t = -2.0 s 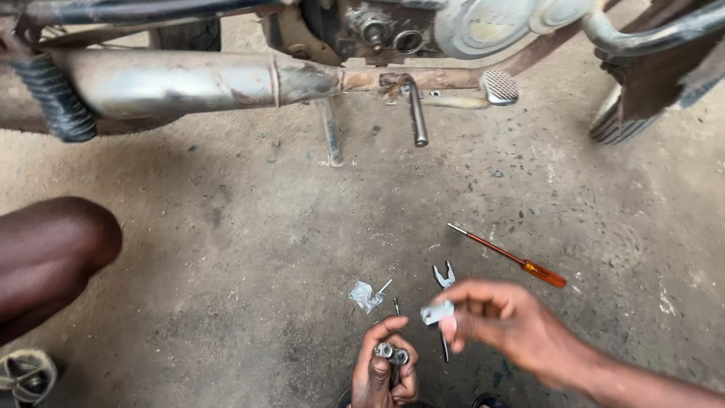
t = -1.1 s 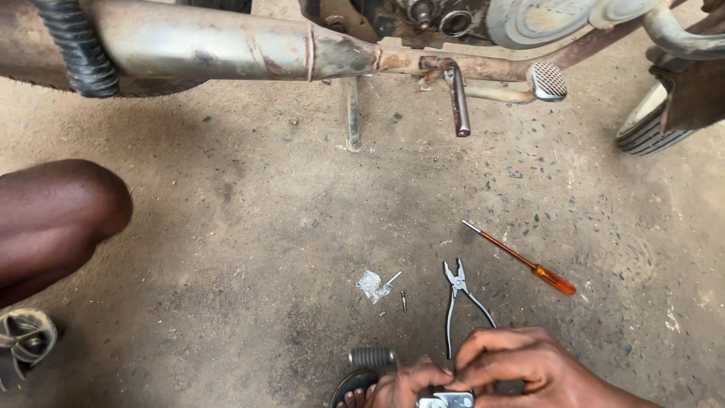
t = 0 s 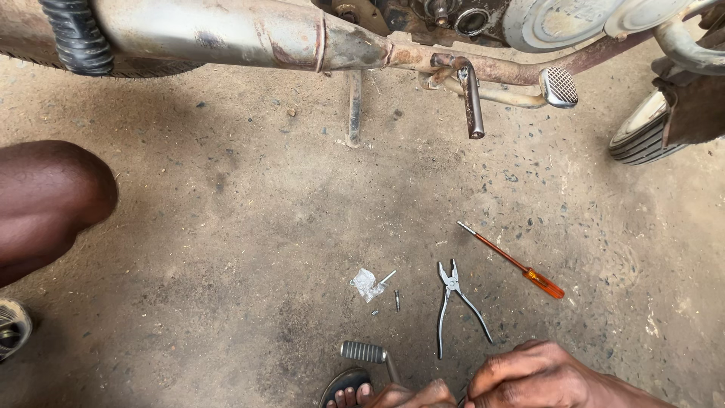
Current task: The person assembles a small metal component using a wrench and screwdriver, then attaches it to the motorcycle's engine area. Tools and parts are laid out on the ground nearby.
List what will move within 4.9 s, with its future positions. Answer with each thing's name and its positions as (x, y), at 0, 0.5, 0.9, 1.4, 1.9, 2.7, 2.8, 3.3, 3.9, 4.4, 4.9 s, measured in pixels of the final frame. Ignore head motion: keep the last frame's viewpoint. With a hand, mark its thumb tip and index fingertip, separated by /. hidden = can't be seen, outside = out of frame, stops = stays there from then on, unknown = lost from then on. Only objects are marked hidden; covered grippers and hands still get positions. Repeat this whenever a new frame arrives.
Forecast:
chrome kick-start lever with ribbed rubber grip: (393, 371) (391, 374) (390, 373) outside (422, 356) (429, 393) outside outside (399, 406) (419, 383) (421, 355)
small silver clamp bracket: hidden hidden hidden (453, 407) (434, 364) (447, 397) outside outside outside (442, 381) (440, 359)
left hand: (456, 396)/(442, 381) (456, 405)/(442, 384) outside/(441, 387) outside/(438, 385) (410, 347)/(426, 357) outside/(440, 389) outside/(445, 405) outside outside (429, 397)/(432, 381) (411, 354)/(435, 359)
right hand: outside/(480, 405) outside outside outside/(464, 406) (447, 382)/(432, 362) outside/(455, 403) outside/(461, 406) outside outside (452, 395)/(438, 366) (459, 374)/(439, 347)

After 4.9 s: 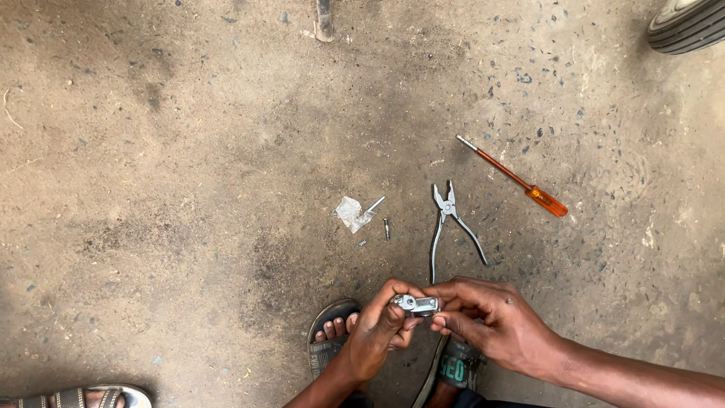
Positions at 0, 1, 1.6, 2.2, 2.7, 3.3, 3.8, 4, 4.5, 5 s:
chrome kick-start lever with ribbed rubber grip: (403, 303) (375, 313) (374, 368) (373, 380) (404, 343) (401, 333) (401, 328) (399, 327) (399, 335) (390, 330)
small silver clamp bracket: (425, 305) (463, 269) (481, 265) (475, 276) (434, 333) (423, 330) (421, 328) (421, 330) (414, 329) (411, 335)
left hand: (391, 306)/(419, 303) (365, 306)/(397, 294) (260, 304)/(329, 267) (266, 306)/(336, 272) (391, 327)/(411, 306) (390, 320)/(416, 315) (387, 316)/(411, 317) (384, 325)/(408, 314) (393, 342)/(405, 313) (383, 345)/(397, 313)
right hand: (444, 319)/(424, 292) (487, 288)/(479, 264) (504, 288)/(497, 269) (498, 300)/(486, 272) (456, 352)/(442, 329) (443, 343)/(424, 322) (437, 344)/(426, 321) (435, 348)/(426, 326) (429, 349)/(419, 332) (423, 352)/(417, 331)

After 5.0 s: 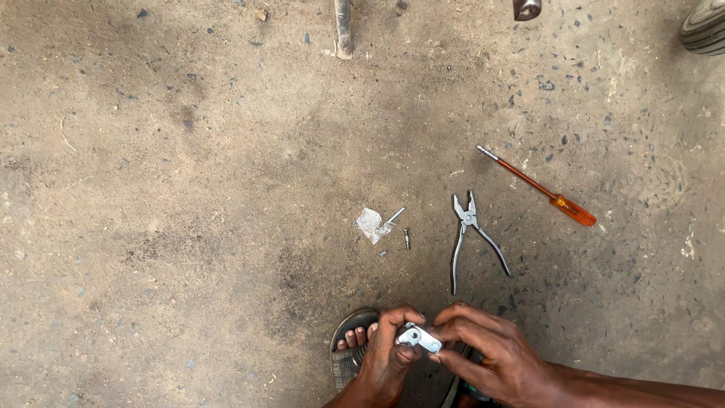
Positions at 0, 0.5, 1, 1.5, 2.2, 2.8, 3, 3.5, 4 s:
chrome kick-start lever with ribbed rubber grip: (408, 337) (406, 337) (378, 343) (412, 353) (422, 334) (430, 323) (429, 322) (432, 322) (427, 311)
small silver clamp bracket: (428, 341) (435, 339) (457, 316) (459, 319) (456, 327) (476, 316) (475, 314) (480, 313) (472, 312)
left hand: (400, 351)/(415, 319) (393, 345)/(415, 324) (338, 333)/(375, 345) (342, 283)/(360, 305) (360, 281)/(379, 293) (382, 305)/(383, 293) (388, 304)/(391, 290) (380, 314)/(387, 293) (376, 289)/(378, 262)
right hand: (440, 359)/(434, 337) (447, 351)/(437, 339) (478, 332)/(459, 320) (476, 325)/(464, 323) (448, 335)/(463, 333) (466, 329)/(484, 319) (468, 328)/(485, 317) (472, 328)/(490, 315) (461, 325)/(472, 315)

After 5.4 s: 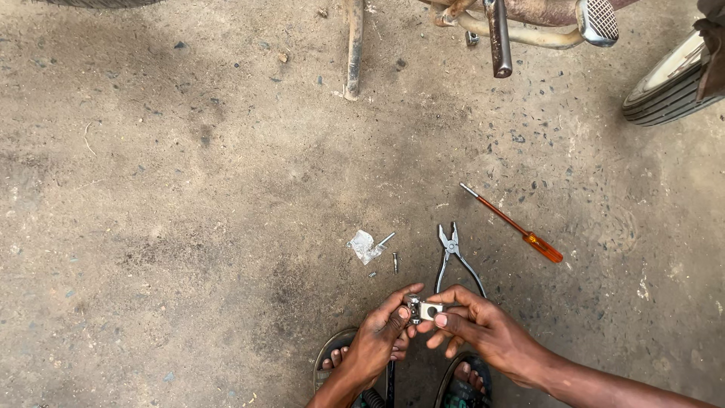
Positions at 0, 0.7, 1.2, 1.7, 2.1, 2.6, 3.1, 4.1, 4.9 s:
chrome kick-start lever with ribbed rubber grip: (394, 357) (394, 363) (407, 337) (407, 340) (401, 340) (394, 339) (365, 351) (347, 341) (346, 332)
small silver clamp bracket: (429, 311) (428, 314) (423, 317) (416, 324) (407, 323) (400, 325) (350, 291) (313, 275) (314, 272)
smooth silver pin: (386, 238) (386, 238) (386, 238) (386, 238) (386, 238) (386, 238) (386, 238) (399, 229) (323, 276)
left hand: (406, 306)/(419, 288) (406, 306)/(422, 293) (444, 332)/(414, 301) (434, 332)/(417, 320) (427, 327)/(411, 323) (421, 329)/(405, 329) (365, 290)/(361, 293) (310, 248)/(320, 262) (306, 248)/(314, 261)
right hand: (442, 314)/(428, 305) (437, 322)/(433, 326) (431, 332)/(431, 333) (424, 345)/(422, 337) (417, 354)/(415, 341) (413, 372)/(411, 348) (425, 270)/(401, 249) (395, 237)/(395, 220) (330, 275)/(328, 276)

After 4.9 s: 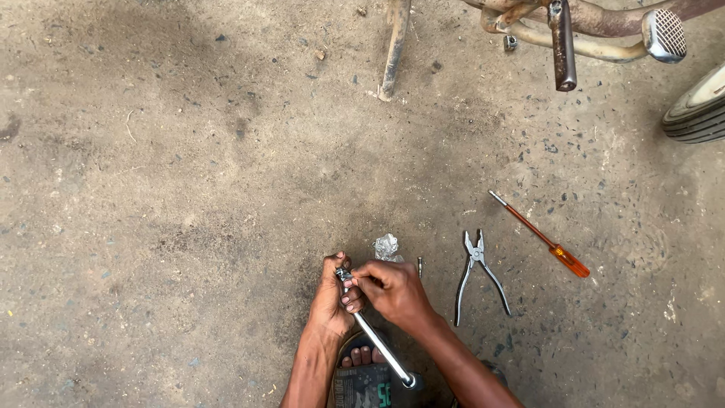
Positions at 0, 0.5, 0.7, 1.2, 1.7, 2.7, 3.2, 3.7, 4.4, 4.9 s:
chrome kick-start lever with ribbed rubber grip: (374, 335) (371, 343) (362, 342) (363, 346) (363, 349) (354, 351) (353, 355) (349, 336) (369, 304) (368, 339)
small silver clamp bracket: (344, 274) (342, 278) (343, 279) (347, 282) (356, 285) (360, 287) (364, 282) (373, 279) (387, 299) (388, 334)
left hand: (338, 249)/(345, 263) (337, 252)/(339, 262) (340, 255)/(345, 264) (345, 262)/(356, 274) (351, 266)/(367, 281) (343, 265)/(368, 295) (345, 268)/(365, 288) (350, 279)/(370, 275) (373, 303)/(376, 294) (380, 342)/(377, 323)
right hand: (360, 278)/(358, 279) (349, 290)/(354, 295) (344, 306)/(354, 270) (343, 322)/(345, 259) (347, 324)/(358, 264) (350, 320)/(360, 271) (362, 310)/(358, 262) (380, 299)/(371, 278) (387, 308)/(384, 305) (392, 345)/(381, 321)

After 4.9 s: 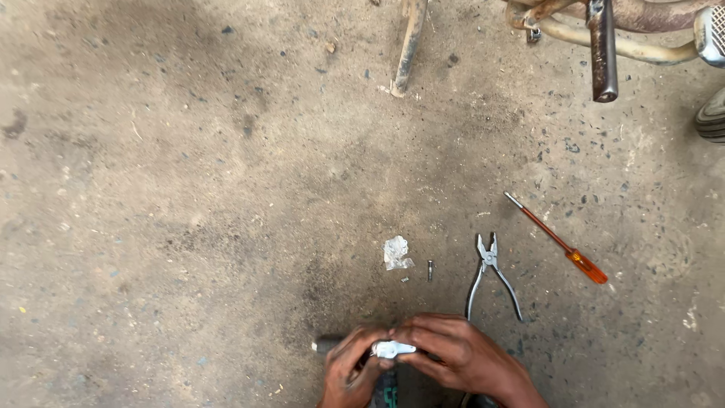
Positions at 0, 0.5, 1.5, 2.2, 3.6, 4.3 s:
chrome kick-start lever with ribbed rubber grip: (377, 350) (389, 360) (400, 289) (375, 314) (368, 312) (378, 305)
small silver clamp bracket: (399, 348) (406, 343) (406, 272) (379, 297) (369, 295) (372, 291)
left hand: (390, 355)/(387, 335) (425, 365)/(415, 324) (435, 265)/(422, 263) (411, 279)/(391, 279) (354, 298)/(388, 290) (393, 330)/(379, 262)
right hand: (403, 362)/(393, 337) (419, 342)/(417, 312) (411, 275)/(397, 259) (401, 288)/(388, 289) (379, 324)/(364, 282) (393, 310)/(365, 276)

